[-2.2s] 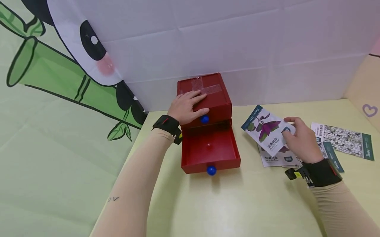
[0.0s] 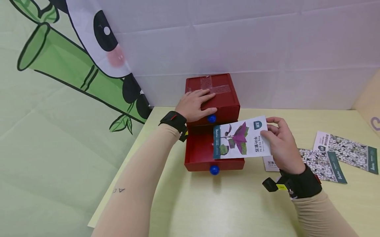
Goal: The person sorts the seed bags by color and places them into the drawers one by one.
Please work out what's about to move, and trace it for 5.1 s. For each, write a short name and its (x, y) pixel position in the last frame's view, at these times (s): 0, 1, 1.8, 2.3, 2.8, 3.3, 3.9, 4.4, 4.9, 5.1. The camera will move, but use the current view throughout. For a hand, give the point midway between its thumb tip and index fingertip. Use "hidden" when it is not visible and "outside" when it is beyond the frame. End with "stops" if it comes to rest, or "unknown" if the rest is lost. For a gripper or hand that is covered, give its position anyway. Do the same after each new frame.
purple flower seed packet: (241, 139) (227, 154) (219, 154) (215, 153) (209, 155) stops
purple flower seed packet: (270, 163) (270, 163) (270, 163) (270, 163) (270, 163) (270, 163) (270, 163) (270, 163) (270, 163) (277, 156)
right hand: (257, 124) (235, 141) (229, 144) (226, 144) (225, 145) (222, 148) (225, 146) (250, 143) (273, 160) (275, 162)

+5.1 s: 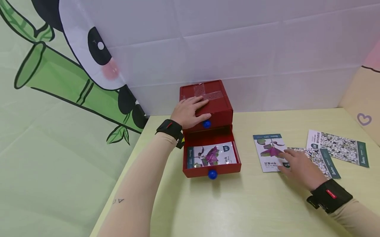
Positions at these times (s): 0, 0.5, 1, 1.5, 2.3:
purple flower seed packet: (272, 152) (281, 138) (267, 149) (242, 164) (240, 151)
right hand: (272, 161) (269, 161) (260, 168) (248, 175) (251, 162)

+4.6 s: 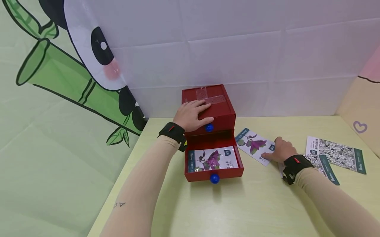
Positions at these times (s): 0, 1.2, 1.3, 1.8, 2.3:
purple flower seed packet: (257, 145) (257, 141) (258, 140) (261, 134) (269, 137)
right hand: (262, 150) (267, 133) (268, 133) (276, 127) (285, 127)

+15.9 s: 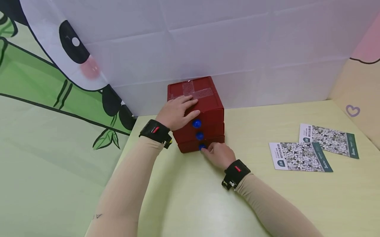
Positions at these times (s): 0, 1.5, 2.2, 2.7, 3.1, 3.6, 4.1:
red drawer with blue knob: (200, 145) (202, 145) (203, 150) (204, 154) (205, 157) (206, 160) (206, 161)
right hand: (200, 151) (195, 152) (199, 165) (202, 170) (203, 177) (205, 183) (205, 188)

